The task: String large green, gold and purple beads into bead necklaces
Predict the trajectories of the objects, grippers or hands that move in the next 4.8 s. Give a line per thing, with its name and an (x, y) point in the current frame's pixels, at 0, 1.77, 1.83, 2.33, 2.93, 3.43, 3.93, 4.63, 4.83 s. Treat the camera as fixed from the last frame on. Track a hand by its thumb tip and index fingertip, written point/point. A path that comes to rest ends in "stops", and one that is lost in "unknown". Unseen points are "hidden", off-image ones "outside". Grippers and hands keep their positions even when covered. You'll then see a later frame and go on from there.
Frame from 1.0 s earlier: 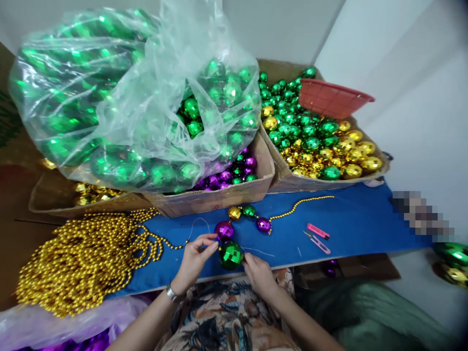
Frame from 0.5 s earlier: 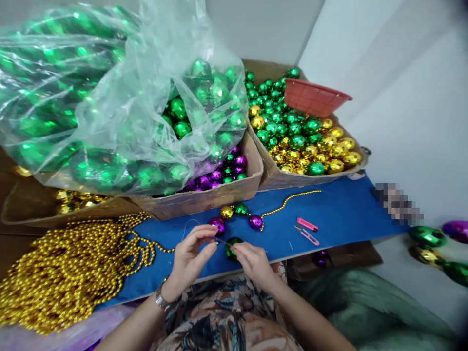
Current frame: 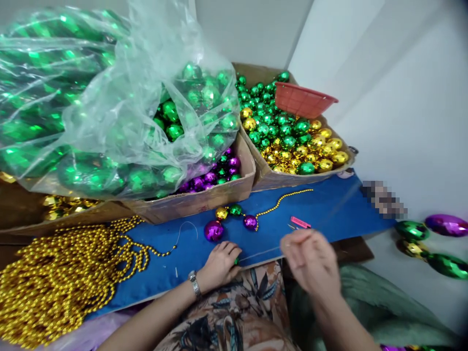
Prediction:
large green faceted bead: (234, 258) (198, 248) stops
large gold faceted bead: hidden hidden hidden hidden (83, 217) (165, 231) (171, 233) (201, 248) (211, 247)
long beading needle: hidden hidden hidden hidden (175, 244) (196, 242) (201, 242) (185, 240) (196, 239)

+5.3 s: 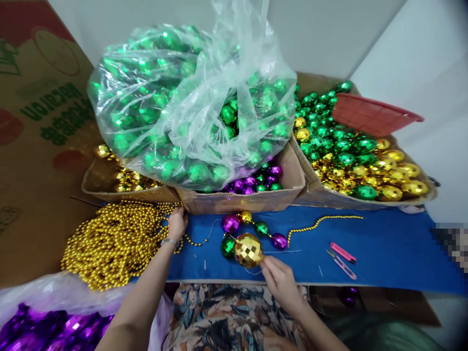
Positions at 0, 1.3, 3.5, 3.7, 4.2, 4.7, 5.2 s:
large gold faceted bead: (248, 251) (247, 252) (286, 262) stops
large green faceted bead: hidden hidden (229, 120) (241, 136) (237, 212) (238, 216) (246, 224)
long beading needle: (234, 238) (230, 240) (261, 240) (264, 238) (261, 241) (258, 243) (260, 245)
left hand: (186, 214)/(188, 213) (224, 235)/(221, 234) (239, 135)/(233, 120) (246, 138)/(236, 116) (244, 225)/(231, 197) (242, 226)/(233, 201) (245, 239)/(246, 222)
right hand: (264, 263)/(259, 269) (263, 266)/(258, 268) (273, 253)/(264, 253) (279, 257)/(269, 255) (283, 264)/(273, 258) (281, 266)/(271, 259) (275, 261)/(265, 256)

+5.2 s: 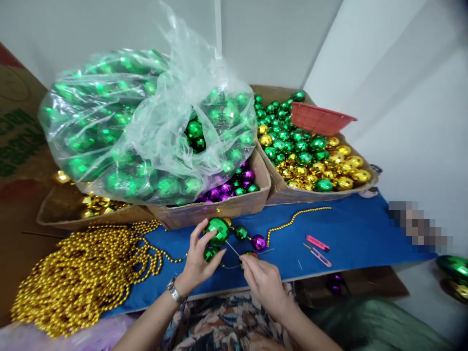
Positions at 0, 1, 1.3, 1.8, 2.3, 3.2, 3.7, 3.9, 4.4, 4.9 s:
large green faceted bead: (217, 232) (216, 243) (216, 244) stops
left hand: (218, 247)/(215, 230) (220, 253)/(200, 229) (220, 253)/(200, 229) (219, 255)/(200, 230) (217, 254)/(202, 230) (211, 248)/(204, 234) stops

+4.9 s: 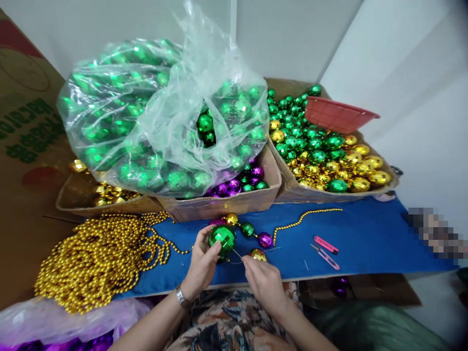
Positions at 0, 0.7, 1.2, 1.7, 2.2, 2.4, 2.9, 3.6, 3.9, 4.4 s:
large green faceted bead: (222, 241) (220, 240) (223, 240) (223, 242) (219, 241) (202, 229) (211, 236) (221, 253) (219, 249) (215, 244)
long beading needle: (238, 254) (237, 253) (238, 254) (239, 256) (236, 255) (238, 244) (235, 244) (239, 257) (236, 251) (238, 242)
left hand: (219, 241)/(214, 228) (217, 241)/(212, 227) (217, 239)/(214, 228) (219, 244)/(215, 229) (217, 240)/(212, 224) (209, 235)/(197, 216) (217, 247)/(214, 226) (219, 262)/(235, 247) (220, 259)/(233, 240) (219, 250)/(222, 230)
right hand: (248, 263)/(241, 262) (246, 263)/(239, 261) (248, 265)/(241, 258) (250, 266)/(241, 263) (250, 266)/(242, 262) (262, 263)/(253, 258) (261, 260)/(254, 256) (254, 259)/(251, 258) (250, 259)/(245, 256) (263, 250)/(256, 248)

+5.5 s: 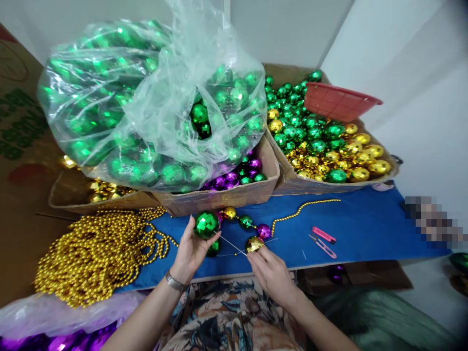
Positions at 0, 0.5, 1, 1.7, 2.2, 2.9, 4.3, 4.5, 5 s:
large green faceted bead: (206, 225) (218, 232) (223, 238) (228, 244) (224, 249) (226, 255) (261, 266) (258, 265) (262, 267)
long beading needle: (234, 246) (236, 247) (239, 249) (215, 233) (210, 237) (213, 243) hidden hidden hidden
left hand: (195, 216)/(203, 213) (210, 230)/(211, 219) (219, 239)/(216, 223) (174, 219)/(173, 219) (200, 231)/(203, 226) (213, 246)/(210, 240) (260, 275)/(267, 273) (255, 270)/(261, 267) (254, 275)/(259, 272)
right hand: (254, 259)/(247, 258) (249, 257)/(242, 255) (247, 255)/(240, 254) (244, 257)/(240, 258) (241, 260)/(237, 262) (245, 265)/(241, 266) (266, 271)/(260, 254) (267, 271)/(257, 255) (269, 272)/(262, 241)

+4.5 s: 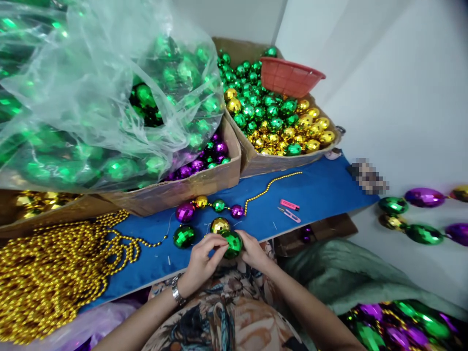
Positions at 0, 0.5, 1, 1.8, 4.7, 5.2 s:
large gold faceted bead: (220, 229) (223, 225) (206, 235) (152, 252) stops
large green faceted bead: (231, 245) (233, 246) (224, 250) (228, 234) (185, 255) (185, 255)
long beading needle: hidden hidden hidden hidden (245, 194) (215, 239)
left hand: (226, 250)/(230, 245) (226, 255)/(230, 251) (220, 256)/(223, 252) (213, 226)/(216, 224) unknown
right hand: (242, 248)/(231, 236) (245, 248)/(235, 222) (238, 252)/(218, 231) (226, 235)/(218, 234) (249, 221)/(245, 217) (223, 255)/(219, 252)

